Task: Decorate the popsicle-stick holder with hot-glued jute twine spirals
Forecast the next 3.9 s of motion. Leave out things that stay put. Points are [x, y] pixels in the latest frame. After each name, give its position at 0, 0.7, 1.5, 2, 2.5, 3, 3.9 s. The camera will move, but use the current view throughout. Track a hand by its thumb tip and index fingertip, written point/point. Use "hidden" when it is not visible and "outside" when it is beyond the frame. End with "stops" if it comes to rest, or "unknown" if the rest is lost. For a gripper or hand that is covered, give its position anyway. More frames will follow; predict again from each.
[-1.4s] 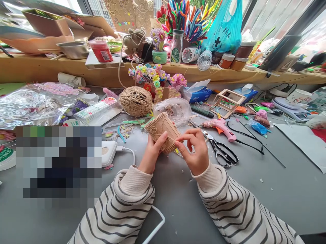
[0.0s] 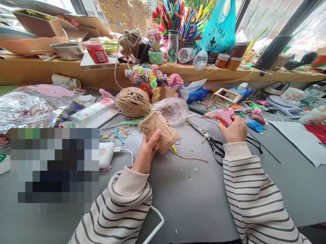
pink hot glue gun: [223, 116] [202, 121] [198, 123] [198, 124] [199, 124] stops
right hand: [219, 124]/[228, 118] [196, 130]/[208, 122] [193, 132]/[205, 125] [194, 133]/[206, 126] [195, 133]/[206, 126] [196, 133]/[207, 126] [198, 132]/[209, 125]

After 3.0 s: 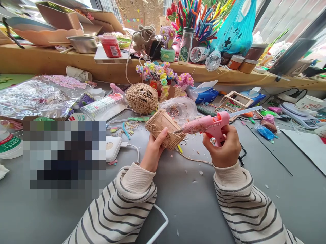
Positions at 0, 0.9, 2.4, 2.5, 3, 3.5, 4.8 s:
twine-decorated popsicle-stick holder: [165, 129] [164, 128] [164, 128] [164, 128] [163, 128] [162, 128] [158, 125]
left hand: [169, 128]/[166, 117] [168, 127]/[165, 117] [167, 127]/[165, 118] [166, 128]/[165, 118] [165, 127]/[167, 120] [165, 127]/[163, 119] [169, 130]/[152, 118]
right hand: [204, 134]/[217, 128] [206, 134]/[219, 128] [207, 134]/[220, 127] [208, 135]/[220, 127] [208, 135]/[221, 128] [210, 135]/[221, 127] [209, 137]/[218, 135]

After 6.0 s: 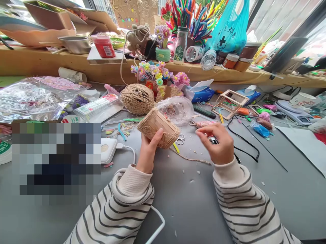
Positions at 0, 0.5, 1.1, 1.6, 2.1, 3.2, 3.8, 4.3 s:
twine-decorated popsicle-stick holder: [158, 128] [165, 132] stops
left hand: [162, 128]/[156, 118] [170, 132]/[164, 122] [171, 133]/[166, 123] [171, 133]/[167, 125] [170, 134]/[166, 124] stops
right hand: [199, 134]/[200, 132] [185, 144]/[184, 141] [188, 143]/[186, 142] [188, 143]/[185, 141] [188, 143]/[185, 142] [184, 152]/[181, 141] [186, 151]/[183, 142] [188, 149]/[182, 141]

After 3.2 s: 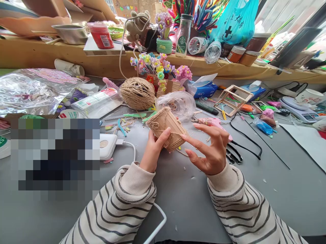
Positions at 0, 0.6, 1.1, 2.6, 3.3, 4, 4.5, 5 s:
twine-decorated popsicle-stick holder: [166, 128] [166, 128] [167, 128] [179, 141] [186, 128] [182, 122] [183, 123] [186, 127]
left hand: [169, 129]/[166, 118] [169, 129]/[167, 118] [169, 129]/[165, 119] [181, 138]/[171, 122] [182, 143]/[168, 125] [180, 139]/[160, 119] [179, 139]/[158, 119] [183, 142]/[161, 119]
right hand: [186, 150]/[183, 138] [188, 148]/[185, 139] [189, 147]/[184, 138] [188, 158]/[196, 118] [185, 148]/[218, 111] [179, 145]/[214, 115] [193, 136]/[201, 117] [190, 137]/[199, 124]

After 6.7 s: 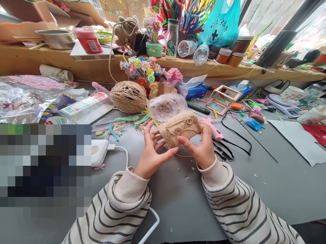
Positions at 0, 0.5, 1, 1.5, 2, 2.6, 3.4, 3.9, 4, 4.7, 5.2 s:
twine-decorated popsicle-stick holder: [180, 129] [178, 129] [179, 130] [180, 130] [177, 129] [175, 115] [188, 113] [195, 113] [196, 114] [174, 125] [174, 127]
left hand: [177, 148]/[156, 121] [176, 145]/[155, 122] [177, 146]/[155, 121] [177, 148]/[157, 122] [178, 147]/[156, 120] [159, 131]/[154, 121] [175, 142]/[174, 133] [167, 138]/[166, 127] [165, 136]/[162, 125] [149, 124]/[151, 118] [147, 124]/[150, 118]
right hand: [179, 139]/[192, 122] [177, 140]/[191, 125] [179, 138]/[191, 123] [184, 134]/[191, 126] [196, 123]/[190, 126] [178, 107]/[175, 107] unknown

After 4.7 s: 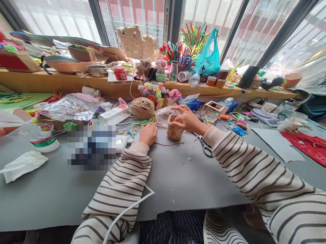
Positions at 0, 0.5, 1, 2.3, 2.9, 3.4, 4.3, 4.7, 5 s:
right hand: [173, 124]/[175, 125] [187, 124]/[183, 123] [174, 128]/[179, 127] [172, 126]/[176, 125] [178, 123]/[178, 123] [172, 121]/[174, 122] [185, 121]/[179, 118] [187, 120]/[181, 117] [184, 120]/[182, 120]

